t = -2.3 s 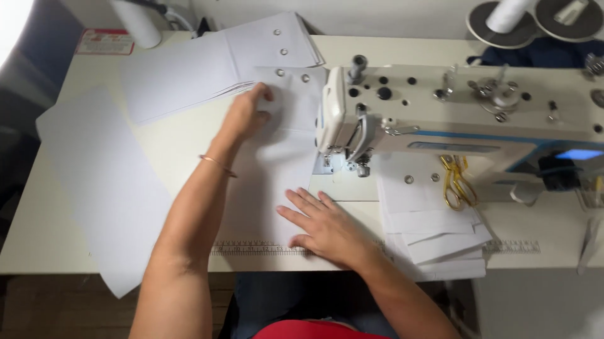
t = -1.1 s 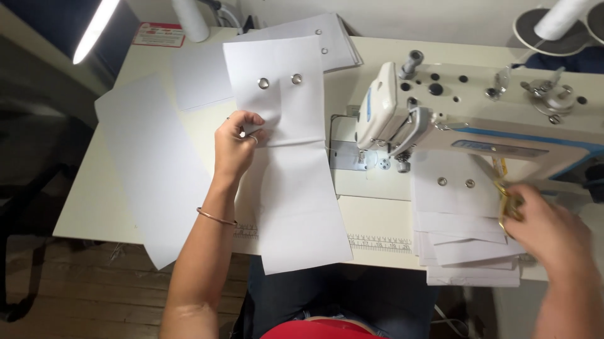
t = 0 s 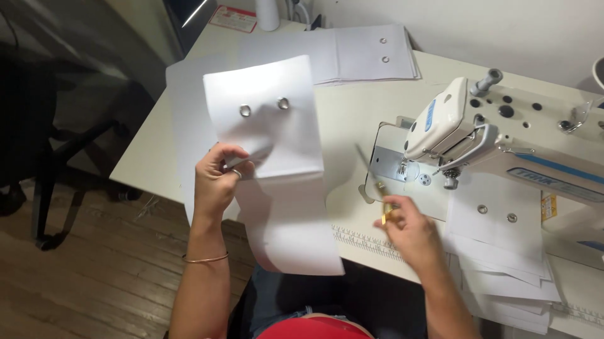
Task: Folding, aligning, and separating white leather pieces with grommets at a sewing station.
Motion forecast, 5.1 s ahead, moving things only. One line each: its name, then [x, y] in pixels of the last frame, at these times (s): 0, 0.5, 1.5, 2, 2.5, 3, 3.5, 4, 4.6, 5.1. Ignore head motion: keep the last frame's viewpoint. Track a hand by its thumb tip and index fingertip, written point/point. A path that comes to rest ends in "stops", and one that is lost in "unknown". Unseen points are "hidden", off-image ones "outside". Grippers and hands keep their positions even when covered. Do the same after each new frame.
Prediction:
long white leather strip with sewn grommet panel: [276, 171] [293, 198] [288, 247] [266, 256] [230, 229] [260, 142] [276, 184] stops
gold-handled scissors: [380, 190] [405, 211] [500, 217] [500, 217] [500, 217] [500, 217] [502, 215] [493, 261] [283, 219] [472, 246]
left hand: [256, 166]/[247, 157] [266, 229]/[261, 231] [254, 291]/[232, 250] [212, 332]/[204, 328] [132, 292]/[129, 297] [140, 151]/[159, 148] [248, 219]/[246, 210] [245, 211]/[251, 209] [258, 210]/[256, 207] [23, 282]/[16, 264]
right hand: [375, 225]/[383, 202] [411, 248]/[412, 231] [339, 206]/[336, 202] [342, 183]/[340, 182] [321, 183]/[324, 186] [370, 169]/[361, 141] [497, 244]/[502, 230] [486, 291]/[490, 250] [304, 237]/[286, 218] [479, 279]/[480, 266]

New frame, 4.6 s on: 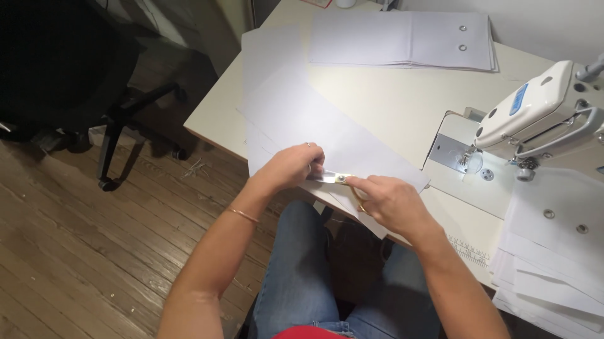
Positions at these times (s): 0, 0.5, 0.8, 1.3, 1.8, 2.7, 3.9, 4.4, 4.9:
long white leather strip with sewn grommet panel: [332, 151] [333, 154] [333, 154] [345, 175] [338, 121] [409, 24] [414, 41] stops
gold-handled scissors: [343, 181] [535, 242] [602, 237] stops
long plain white leather strip: [274, 61] [274, 61] [274, 61] [274, 61] [274, 61] [274, 61] [362, 128] [370, 126] [371, 127]
small white leather square with two grommets: hidden hidden hidden hidden hidden hidden [582, 218] [568, 205] [470, 207]
left hand: [320, 169]/[317, 166] [121, 190]/[118, 174] [166, 203]/[130, 180] [334, 239]/[361, 200] [248, 109]/[248, 106] [421, 53]/[405, 38] [380, 139]/[383, 117] [370, 160]/[376, 151] [391, 177]/[389, 159]
right hand: [362, 201]/[348, 180] [539, 276]/[541, 263] [509, 260]/[520, 239] [411, 231]/[400, 232] [459, 110]/[463, 102] [394, 167]/[391, 139] [561, 252]/[556, 242] [580, 223]/[568, 211] [484, 255]/[450, 235]

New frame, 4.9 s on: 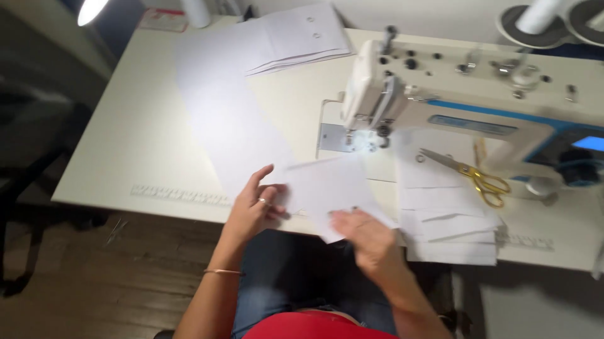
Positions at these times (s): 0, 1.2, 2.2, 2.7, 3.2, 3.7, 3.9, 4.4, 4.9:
long plain white leather strip: [241, 146] [235, 128] [237, 130] [236, 134] [237, 126] stops
small white leather square with two grommets: [335, 196] [261, 181] [248, 184] [255, 187] stops
left hand: [274, 188]/[273, 169] [218, 159]/[221, 152] [197, 145]/[214, 145] [240, 182]/[270, 173] [239, 157]/[233, 145] [232, 148]/[234, 149] [228, 148]/[233, 150] [234, 148]/[234, 148] [234, 147]/[234, 147]
right hand: [365, 232]/[331, 226] [294, 207]/[291, 209] [288, 215]/[284, 212] [337, 203]/[323, 202] [313, 226]/[301, 221] [276, 263]/[259, 238] [275, 261]/[258, 239] [279, 258]/[258, 233] [281, 258]/[259, 235]

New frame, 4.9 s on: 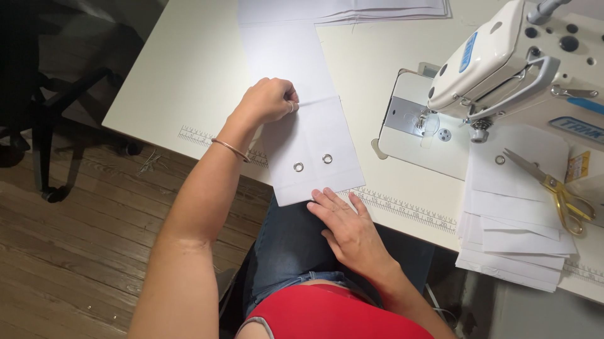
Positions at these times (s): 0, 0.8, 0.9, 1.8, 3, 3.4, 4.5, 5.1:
long plain white leather strip: [296, 80] [301, 69] [305, 70] [380, 97] [382, 93] [381, 88] [382, 98] [392, 87]
small white leather square with two grommets: [312, 153] [316, 152] [323, 155] [358, 172] [360, 171] [357, 172] [359, 172] [372, 159]
left hand: [293, 105]/[292, 104] [296, 107]/[315, 103] [310, 113]/[322, 106] [375, 127]/[390, 125] [416, 141]/[430, 125] [414, 127]/[424, 120] [386, 156]/[403, 135] [399, 144]/[416, 123]
right hand: [324, 234]/[309, 206] [321, 217]/[313, 204] [326, 213]/[319, 202] [433, 158]/[419, 139] [415, 172]/[414, 155] [428, 132]/[430, 135] [392, 182]/[393, 165] [408, 170]/[408, 151]

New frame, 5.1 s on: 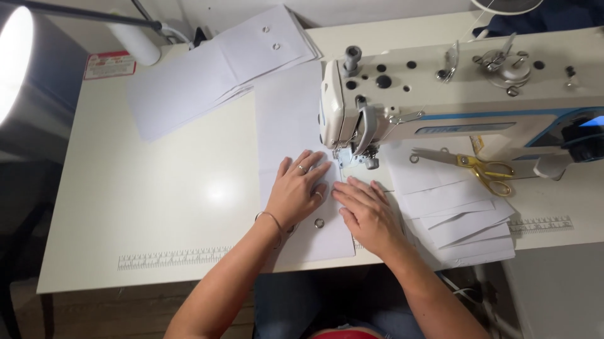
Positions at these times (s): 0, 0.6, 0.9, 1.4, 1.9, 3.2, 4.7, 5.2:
long plain white leather strip: [293, 146] [295, 148] [296, 140] [296, 137] [294, 145] [290, 125] [287, 84] [287, 83]
small white leather square with two grommets: [306, 215] [305, 215] [304, 207] [305, 200] [301, 200] [299, 173] [292, 129] [291, 126]
left hand: [322, 190]/[329, 165] [323, 189]/[329, 163] [322, 183]/[329, 157] [323, 177]/[330, 153] [331, 224]/[332, 197] [326, 206]/[328, 180] [323, 158]/[320, 132] [323, 153]/[318, 128]
right hand: [341, 211]/[332, 194] [343, 205]/[333, 192] [342, 199]/[328, 186] [342, 194]/[329, 181] [350, 229]/[346, 240] [342, 208]/[344, 215] [390, 167]/[392, 163] [383, 152]/[389, 153]

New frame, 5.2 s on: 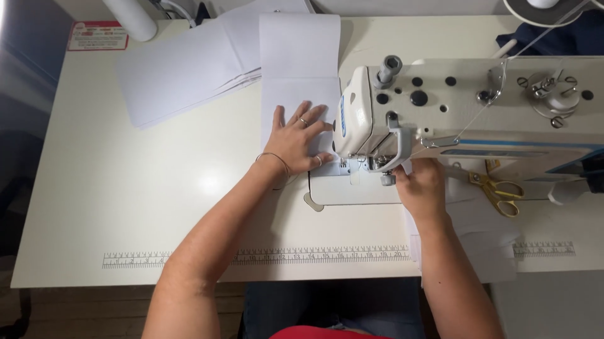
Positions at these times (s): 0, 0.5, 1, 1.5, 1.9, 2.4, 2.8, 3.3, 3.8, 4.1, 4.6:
long plain white leather strip: [300, 77] [301, 74] [300, 77] [235, 196] [232, 218] [224, 215] [226, 209] [226, 190] [227, 170] [229, 160] [229, 143]
small white leather square with two grommets: [300, 124] [302, 121] [300, 124] [296, 202] [298, 212] [300, 209] [300, 203] [298, 185] [297, 168] [297, 156] [297, 140]
left hand: [332, 157]/[329, 129] [332, 156]/[330, 129] [335, 155]/[331, 128] [317, 212]/[310, 180] [288, 229]/[297, 203] [261, 235]/[255, 208] [259, 227]/[256, 200] [261, 208]/[258, 182] [261, 191]/[258, 165] [262, 184]/[258, 154] [261, 168]/[257, 139]
right hand: [395, 161]/[402, 163] [389, 154]/[400, 162] [387, 161]/[393, 159] [401, 160]/[398, 158] [354, 237]/[339, 242] [364, 232]/[348, 240] [364, 228]/[352, 237] [363, 209]/[347, 219] [374, 204]/[344, 197] [373, 195]/[347, 189] [370, 185]/[345, 178]

